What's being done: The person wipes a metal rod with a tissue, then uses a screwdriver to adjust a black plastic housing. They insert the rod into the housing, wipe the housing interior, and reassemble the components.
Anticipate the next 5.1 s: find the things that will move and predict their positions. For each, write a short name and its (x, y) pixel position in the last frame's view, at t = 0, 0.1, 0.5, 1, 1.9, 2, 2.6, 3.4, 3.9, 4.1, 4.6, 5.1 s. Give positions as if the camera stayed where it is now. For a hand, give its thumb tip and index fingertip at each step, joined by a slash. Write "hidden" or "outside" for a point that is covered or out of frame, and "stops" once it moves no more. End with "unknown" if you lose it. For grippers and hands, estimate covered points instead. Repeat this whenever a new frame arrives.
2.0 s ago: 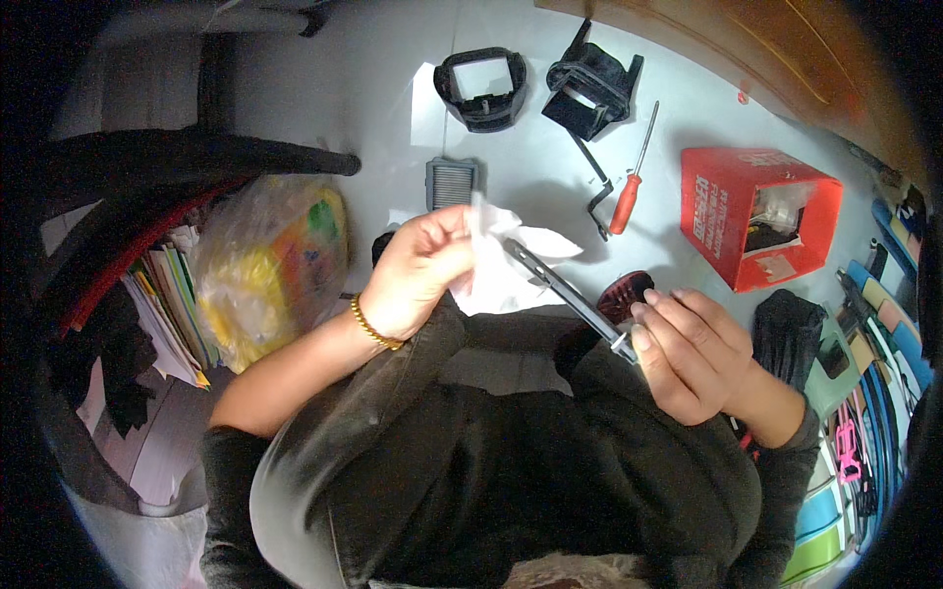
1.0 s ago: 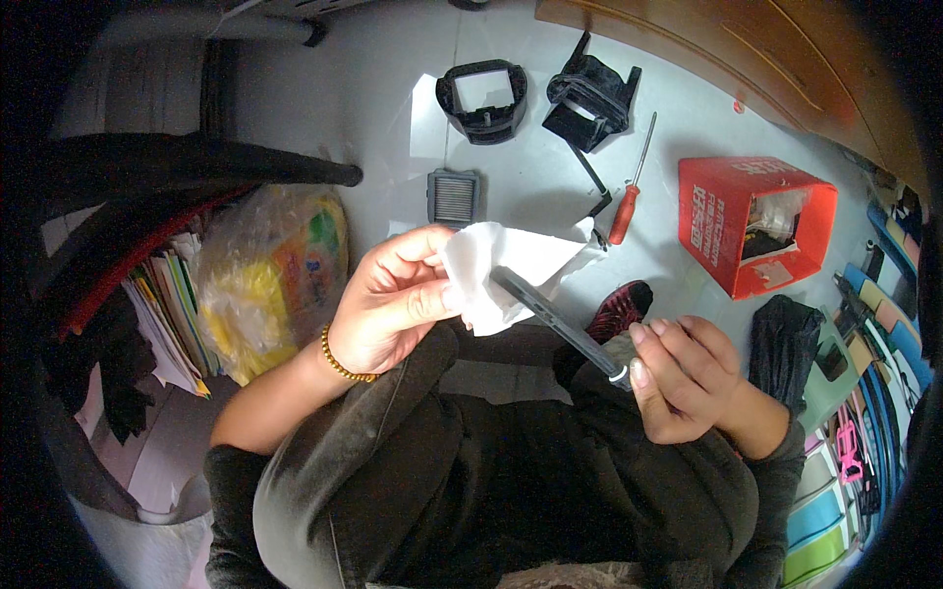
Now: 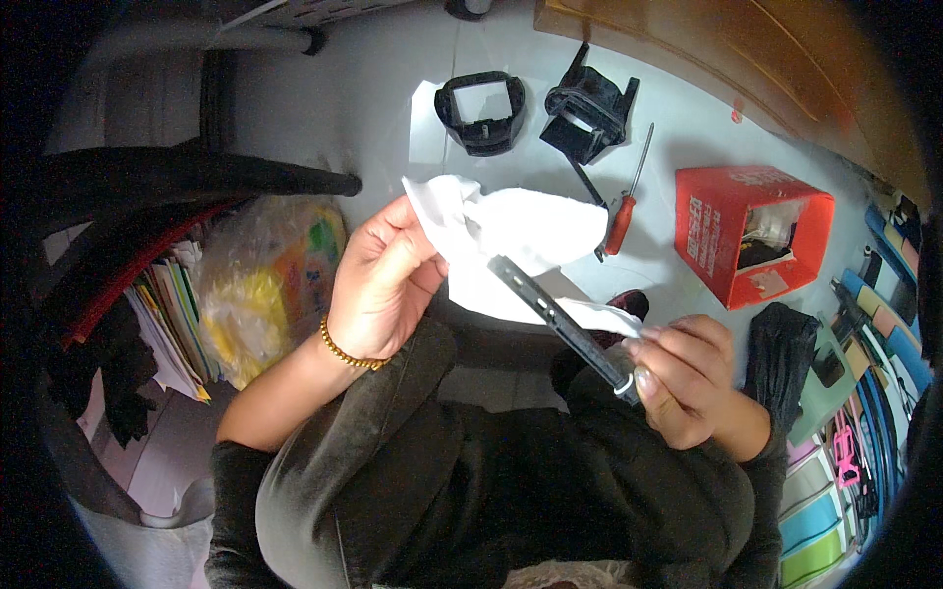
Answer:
white tissue: (508, 243) (506, 252) (498, 278) (500, 279) (489, 269) (489, 273) (493, 269) (496, 273) (493, 279) (494, 287) (446, 240) (456, 268)
dark metal crank rod with holes and white ring: (570, 333) (571, 336) (574, 334) (559, 334) (550, 313) (551, 313) (543, 311) (548, 313) (546, 316) (547, 316) (576, 320) (584, 338)
left hand: (426, 227)/(458, 193) (426, 240)/(465, 197) (426, 276)/(471, 230) (455, 317)/(483, 256) (454, 260)/(468, 239) (460, 259)/(469, 243) (475, 281)/(485, 257) (459, 245)/(472, 242) (467, 245)/(479, 246) (468, 250)/(481, 247) (393, 223)/(413, 218) (414, 271)/(435, 242)
right hand: (631, 376)/(641, 383) (631, 381)/(641, 385) (630, 379)/(646, 382) (625, 378)/(634, 388) (615, 361)/(636, 376) (611, 360)/(636, 377) (603, 361)/(628, 385) (600, 356)/(623, 380) (593, 362)/(613, 379) (593, 361)/(616, 378) (629, 375)/(641, 386) (633, 385)/(643, 390)

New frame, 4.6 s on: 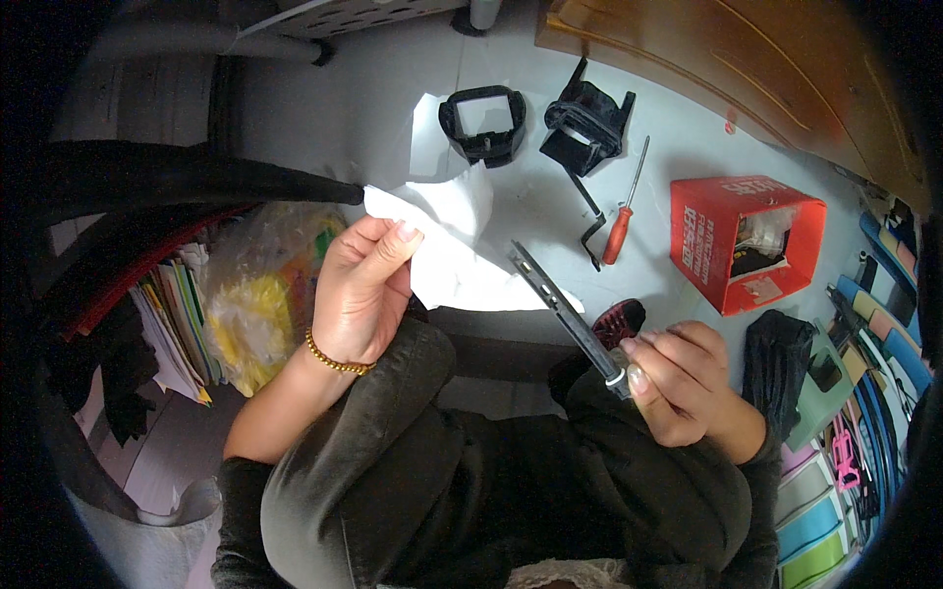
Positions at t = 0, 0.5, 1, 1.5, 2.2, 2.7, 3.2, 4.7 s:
white tissue: (452, 247) (463, 272) (476, 249) (490, 264) (487, 271) (485, 294) (483, 295) (475, 311)
dark metal crank rod with holes and white ring: (576, 324) (584, 342) (594, 277) (593, 273) (588, 281) (616, 279) (601, 328) (464, 328)
left hand: (403, 230)/(422, 226) (424, 275)/(443, 248) (437, 273)/(452, 249) (447, 279)/(467, 259) (446, 288)/(464, 264) (440, 316)/(460, 279) (437, 320)/(457, 282) (427, 303)/(440, 268)
right hand: (627, 377)/(639, 386) (632, 387)/(641, 390) (677, 306)/(666, 314) (675, 301)/(661, 317) (669, 308)/(658, 320) (698, 324)/(690, 329) (674, 389)/(687, 371) (592, 286)/(602, 277)

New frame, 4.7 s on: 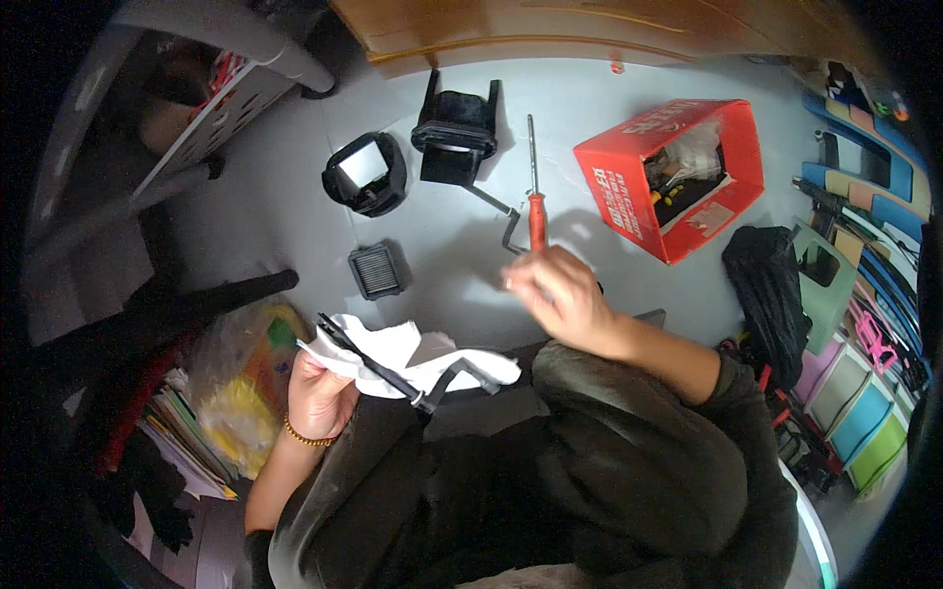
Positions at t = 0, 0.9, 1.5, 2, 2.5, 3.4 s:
white tissue: (395, 359) (408, 372) (448, 369) (491, 386) (472, 407) (459, 428)
dark metal crank rod with holes and white ring: (390, 377) (387, 375) (437, 385) (481, 399) (473, 425) (475, 443)
yellow-handled screwdriver: hidden (648, 199) (716, 201) (643, 395) (567, 433) (543, 437)
left hand: (348, 367)/(353, 332) (362, 340)/(368, 315) (408, 339)/(415, 317) (435, 380)/(458, 353) (433, 410)/(457, 385) (441, 443)/(462, 415)
right hand: (510, 292)/(517, 279) (678, 197)/(675, 197) (698, 206)/(707, 193) (610, 414)/(620, 399) (536, 430)/(521, 430) (529, 460)/(521, 460)

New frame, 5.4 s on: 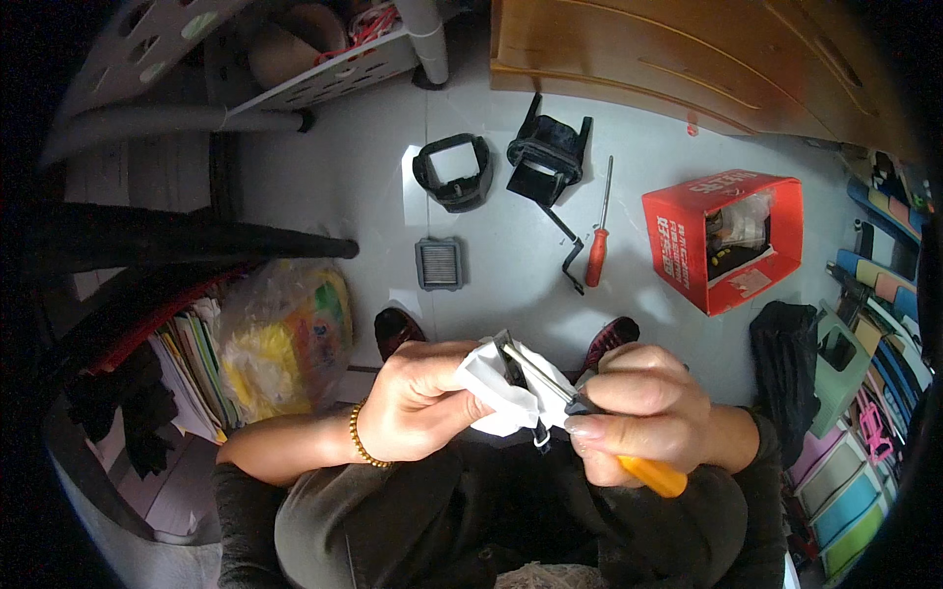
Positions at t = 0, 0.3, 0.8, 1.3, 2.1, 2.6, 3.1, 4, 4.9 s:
white tissue: (508, 390) (516, 401) (501, 372) (499, 381) (464, 341) (463, 305) (464, 306) (454, 304) (492, 312)
dark metal crank rod with holes and white ring: (530, 405) (525, 408) (507, 358) (506, 395) (459, 346) (465, 314) (508, 304) (503, 314) (534, 336)
yellow-handled screwdriver: (592, 420) (615, 388) (550, 426) (590, 373) (552, 327) (555, 291) stops
left hand: (501, 403)/(518, 385) (494, 415)/(510, 398) (492, 387)/(506, 367) (475, 390)/(488, 376) (429, 326)/(442, 320) (437, 305)/(448, 298) (421, 300)/(431, 292) (418, 279)/(427, 273) (477, 327)/(479, 310)
right hand: (564, 425)/(575, 425) (592, 430)/(598, 403) (530, 437)/(543, 440) (572, 405)/(582, 364) (555, 320)/(539, 305) (547, 304)/(550, 286) (513, 340)/(525, 311) (526, 344)/(529, 330) (555, 320)/(539, 362)

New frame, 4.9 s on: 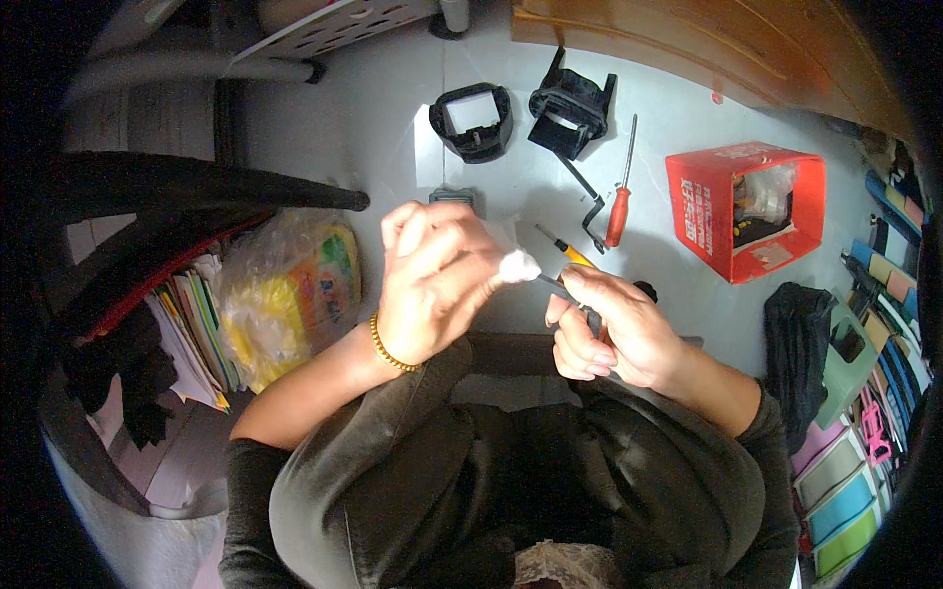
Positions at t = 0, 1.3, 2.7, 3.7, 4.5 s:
white tissue: (511, 264) (544, 284) stops
dark metal crank rod with holes and white ring: (557, 289) (599, 234) (664, 206) (626, 213) (612, 250)
black plastic housing with two prongs: (570, 109) (570, 109) (588, 119) (555, 214) (532, 220)
left hand: (495, 278)/(499, 258) (476, 214)/(479, 204) (570, 125)/(545, 112) (501, 272)/(517, 186) (521, 299)/(498, 207)
right hand: (580, 272)/(562, 317) (619, 243)/(591, 248) (679, 237)/(649, 227) (664, 241)/(632, 240) (653, 301)/(629, 290)

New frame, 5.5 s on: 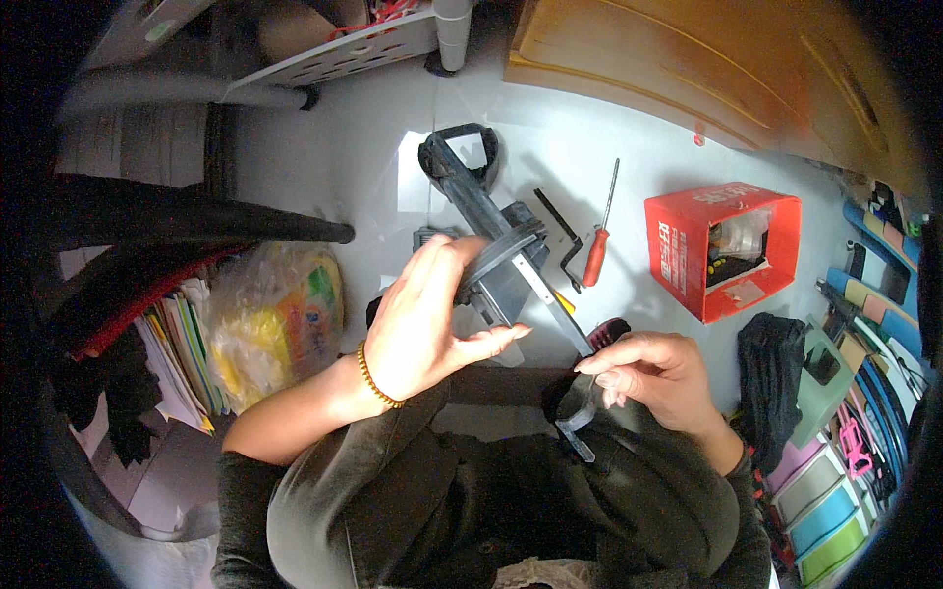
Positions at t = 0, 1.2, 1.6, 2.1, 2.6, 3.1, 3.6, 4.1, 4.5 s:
white tissue: hidden hidden (523, 270) (493, 279) (509, 336) (500, 336) (497, 347) (468, 370) (475, 408)
dark metal crank rod with holes and white ring: (564, 322) (586, 230) stops
black plastic housing with two prongs: (494, 250) (451, 292) (442, 321) (437, 390) (441, 427) (442, 426) (442, 427) (427, 433) (429, 438)
left hand: (511, 337)/(484, 245) (439, 381)/(459, 323) (422, 405)/(454, 351) (395, 475)/(455, 417) (407, 529)/(443, 459) (411, 529)/(444, 452) (414, 526)/(445, 450) (415, 496)/(442, 427) (418, 496)/(442, 430)
right hand: (602, 377)/(584, 368) (507, 337)/(501, 325) (560, 285)/(571, 274) (527, 317)/(507, 300) (528, 389)/(517, 367) (522, 394)/(509, 370) (514, 398)/(505, 380) (487, 416)/(482, 412) (490, 444)/(481, 439)

